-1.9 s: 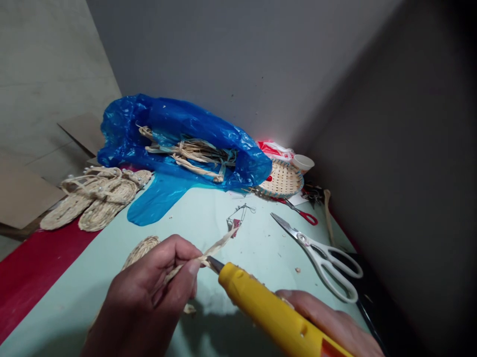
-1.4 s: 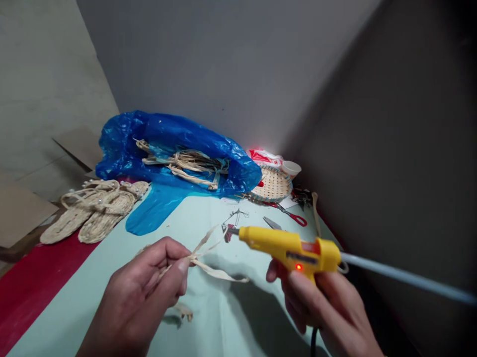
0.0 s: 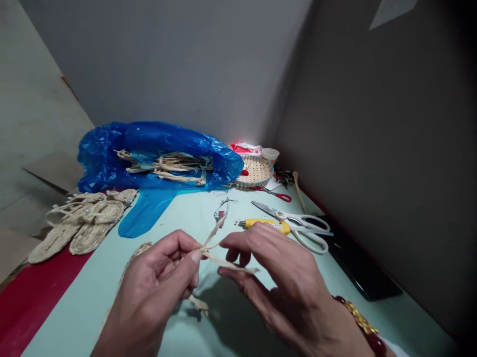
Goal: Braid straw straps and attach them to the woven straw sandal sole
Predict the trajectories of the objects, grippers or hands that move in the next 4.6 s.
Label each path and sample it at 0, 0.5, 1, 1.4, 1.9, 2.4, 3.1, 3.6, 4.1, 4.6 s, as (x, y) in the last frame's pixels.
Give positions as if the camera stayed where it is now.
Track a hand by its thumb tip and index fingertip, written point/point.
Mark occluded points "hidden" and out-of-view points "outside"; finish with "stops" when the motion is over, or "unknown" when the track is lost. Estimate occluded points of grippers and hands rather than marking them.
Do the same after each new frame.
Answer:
braided straw strap: (198, 254) (208, 263) (218, 264) (221, 261) (220, 265) (224, 269) (218, 265) (216, 263) (212, 273) (220, 269)
left hand: (210, 244)/(201, 269) (223, 254)/(211, 281) (226, 263)/(219, 274) (221, 268)/(219, 266) (221, 268)/(218, 267) (228, 271)/(225, 271) (223, 264)/(215, 268) (215, 254)/(207, 273) (230, 266)/(220, 289) (222, 257)/(210, 277)
right hand: (230, 264)/(223, 262) (234, 248)/(232, 259) (240, 248)/(239, 254) (240, 249)/(245, 253) (236, 250)/(242, 253) (237, 254)/(242, 237) (249, 259)/(228, 269) (246, 264)/(243, 240) (224, 273)/(228, 284) (224, 268)/(230, 280)

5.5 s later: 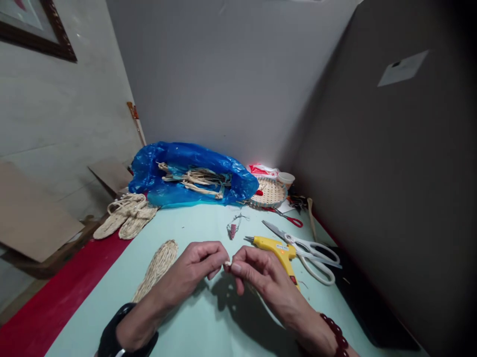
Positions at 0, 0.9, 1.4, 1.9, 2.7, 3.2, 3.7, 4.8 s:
braided straw strap: (227, 264) (232, 244) (216, 251) (219, 248) (225, 242) (197, 248) (163, 229) (159, 255)
left hand: (230, 253)/(221, 274) (208, 244)/(206, 260) (188, 243)/(183, 263) (195, 250)/(196, 234) (181, 251)/(193, 239) (169, 238)/(176, 236) (141, 242)/(148, 241) (145, 253)/(152, 253)
right hand: (231, 262)/(238, 284) (264, 238)/(265, 253) (252, 242)/(256, 260) (260, 235)/(263, 253) (261, 237)/(263, 253) (216, 273)/(214, 280) (176, 250)/(171, 259) (167, 258)/(164, 261)

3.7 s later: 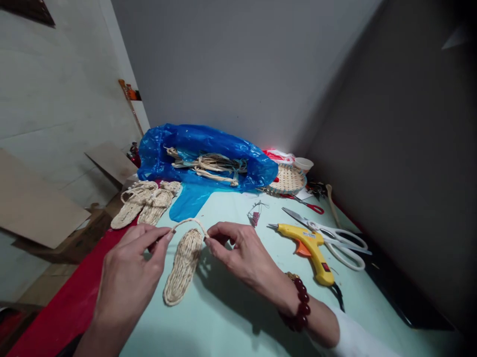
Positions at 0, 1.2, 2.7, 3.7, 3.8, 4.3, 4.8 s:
braided straw strap: (191, 219) (186, 244) (185, 247) (185, 247) (186, 247) (186, 227) (274, 238)
left hand: (170, 233)/(174, 232) (171, 243)/(177, 242) (170, 249)/(174, 253) (169, 245)/(176, 249) (168, 245)/(175, 250) (175, 234)/(174, 234) (260, 254)/(241, 234)
right hand: (209, 241)/(204, 249) (195, 248)/(193, 250) (197, 246)/(191, 248) (198, 246)/(192, 247) (199, 246)/(192, 247) (205, 233)/(201, 236) (316, 255)/(295, 239)

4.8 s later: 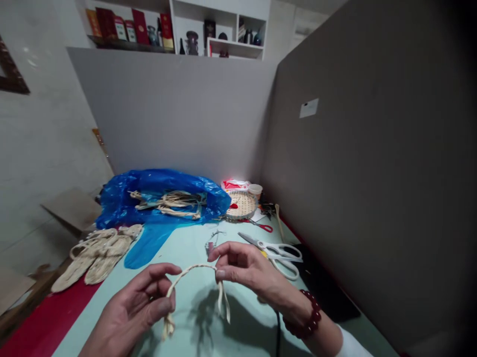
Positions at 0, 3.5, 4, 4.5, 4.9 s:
braided straw strap: (193, 266) (200, 248) (202, 250) (220, 265) (215, 293)
white-handled scissors: (270, 251) hidden hidden hidden (250, 284)
left hand: (175, 283)/(175, 268) (207, 242)/(204, 249) (209, 245)/(206, 251) (229, 257)/(228, 272) (225, 260)/(226, 275)

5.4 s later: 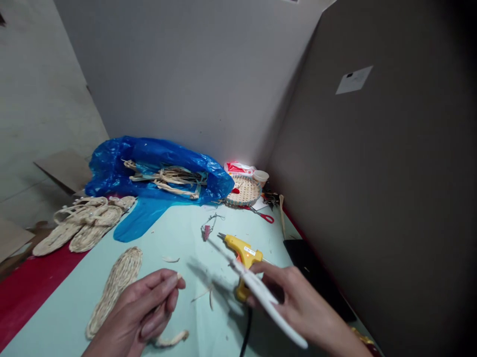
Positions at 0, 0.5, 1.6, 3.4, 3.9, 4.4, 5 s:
braided straw strap: (160, 337) (160, 295) (129, 338) (221, 265) (223, 268) (217, 264) (215, 260)
white-handled scissors: (250, 278) (264, 230) (268, 230) stops
left hand: (183, 275)/(183, 286) (169, 282)/(176, 264) (153, 281)/(165, 270) unknown
right hand: (249, 296)/(246, 290) (276, 237)/(266, 227) outside (227, 250)/(232, 277) (224, 254)/(230, 277) (217, 267)/(222, 270) (245, 232)/(242, 229)

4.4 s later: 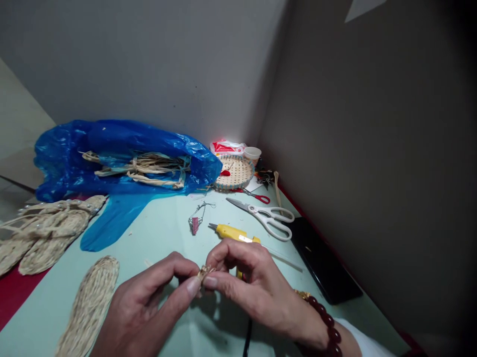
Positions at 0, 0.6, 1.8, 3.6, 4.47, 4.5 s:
braided straw strap: (200, 278) (200, 266) (135, 258) (153, 252) (172, 255) (172, 255)
white-handled scissors: (261, 214) (261, 214) (262, 201) hidden (223, 266) (223, 266)
right hand: (199, 284)/(207, 283) (236, 226)/(232, 221) (279, 221)/(277, 217) unknown

